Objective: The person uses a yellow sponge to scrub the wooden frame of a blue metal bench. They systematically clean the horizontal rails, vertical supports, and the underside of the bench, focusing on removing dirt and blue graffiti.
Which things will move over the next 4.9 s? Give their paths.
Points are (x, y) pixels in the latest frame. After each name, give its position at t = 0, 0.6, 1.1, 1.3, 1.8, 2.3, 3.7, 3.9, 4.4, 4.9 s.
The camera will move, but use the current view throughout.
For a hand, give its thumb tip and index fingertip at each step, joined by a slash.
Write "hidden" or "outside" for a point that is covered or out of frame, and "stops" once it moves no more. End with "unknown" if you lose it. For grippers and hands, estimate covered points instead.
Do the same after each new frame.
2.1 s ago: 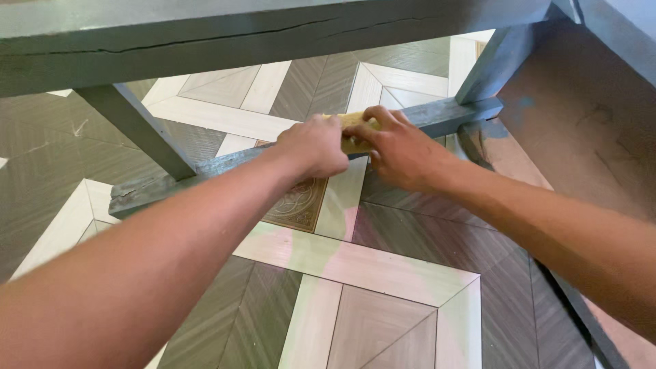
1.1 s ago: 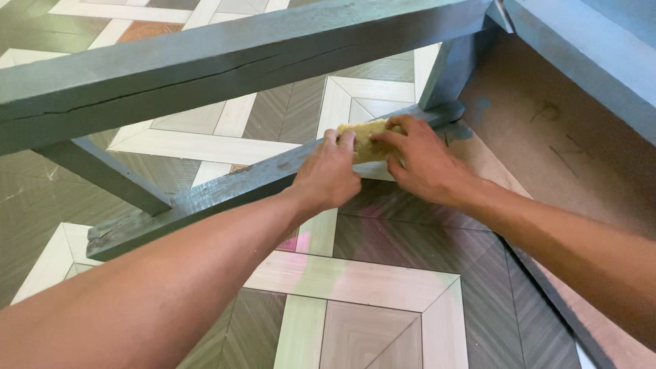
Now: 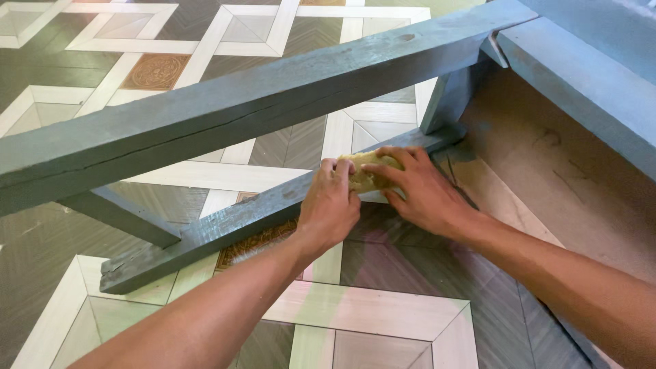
yellow sponge: (369, 171) (398, 144) (429, 171) (450, 176) (479, 183) (482, 195) (455, 160) (462, 168) (503, 224) (473, 169)
left hand: (352, 194)/(352, 169) (384, 167)/(384, 139) (401, 204)/(410, 161) (401, 214)/(412, 171) (455, 196)/(457, 164) (455, 208)/(459, 178) (427, 170)/(442, 150) (435, 181)/(448, 160) (471, 241)/(485, 215) (446, 178)/(452, 159)
right hand: (389, 194)/(371, 170) (421, 162)/(403, 135) (457, 195)/(441, 164) (470, 203)/(461, 167) (483, 210)/(483, 174) (493, 218)/(495, 190) (475, 182)/(466, 157) (486, 191)/(476, 165) (527, 248)/(517, 217) (492, 191)/(485, 164)

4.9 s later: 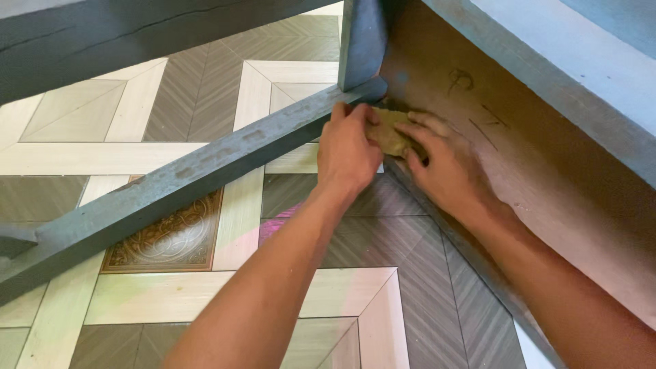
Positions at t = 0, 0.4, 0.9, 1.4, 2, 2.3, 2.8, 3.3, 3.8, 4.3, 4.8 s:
yellow sponge: (390, 131) (385, 134) (415, 181) (404, 154) (426, 167) (436, 174) (456, 185) (505, 231) (479, 187) (477, 202) (474, 198)
left hand: (364, 143)/(369, 121) (360, 150)/(368, 125) (385, 192)/(397, 167) (376, 164)/(391, 142) (395, 171)/(412, 154) (407, 167)/(422, 153) (431, 183)/(446, 163) (470, 226)/(490, 210) (424, 183)/(430, 168) (441, 197)/(457, 186) (442, 197)/(456, 191)
right hand: (408, 154)/(401, 125) (406, 155)/(396, 128) (437, 208)/(426, 176) (424, 183)/(418, 154) (450, 198)/(440, 173) (458, 201)/(454, 176) (483, 215)/(476, 192) (530, 260)/(528, 240) (516, 218)/(524, 206) (492, 241)/(486, 210) (496, 240)/(488, 209)

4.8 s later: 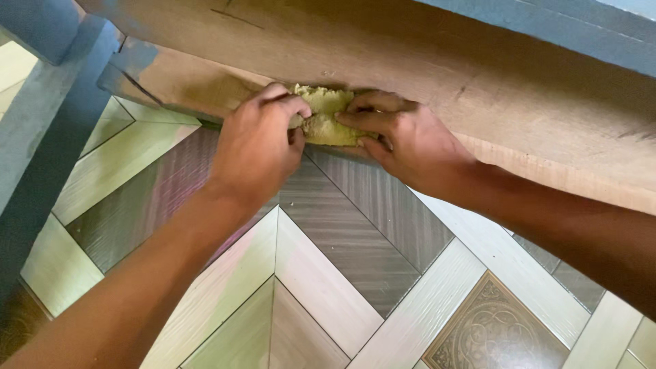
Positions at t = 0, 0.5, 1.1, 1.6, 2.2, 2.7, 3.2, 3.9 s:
yellow sponge: (326, 115) (348, 121) (457, 147) (402, 140) (507, 155) (508, 158) (420, 139) (552, 172)
left hand: (295, 134)/(304, 118) (316, 140)/(319, 120) (417, 165)/(423, 138) (363, 161)/(368, 133) (458, 168)/(476, 145) (458, 170)/(473, 148) (374, 159)/(384, 132) (505, 178)/(522, 166)
right hand: (369, 145)/(345, 118) (386, 145)/(364, 113) (489, 174)/(477, 141) (437, 168)/(419, 136) (539, 180)/(522, 147) (537, 187)/(527, 151) (459, 167)/(443, 131) (579, 202)/(576, 172)

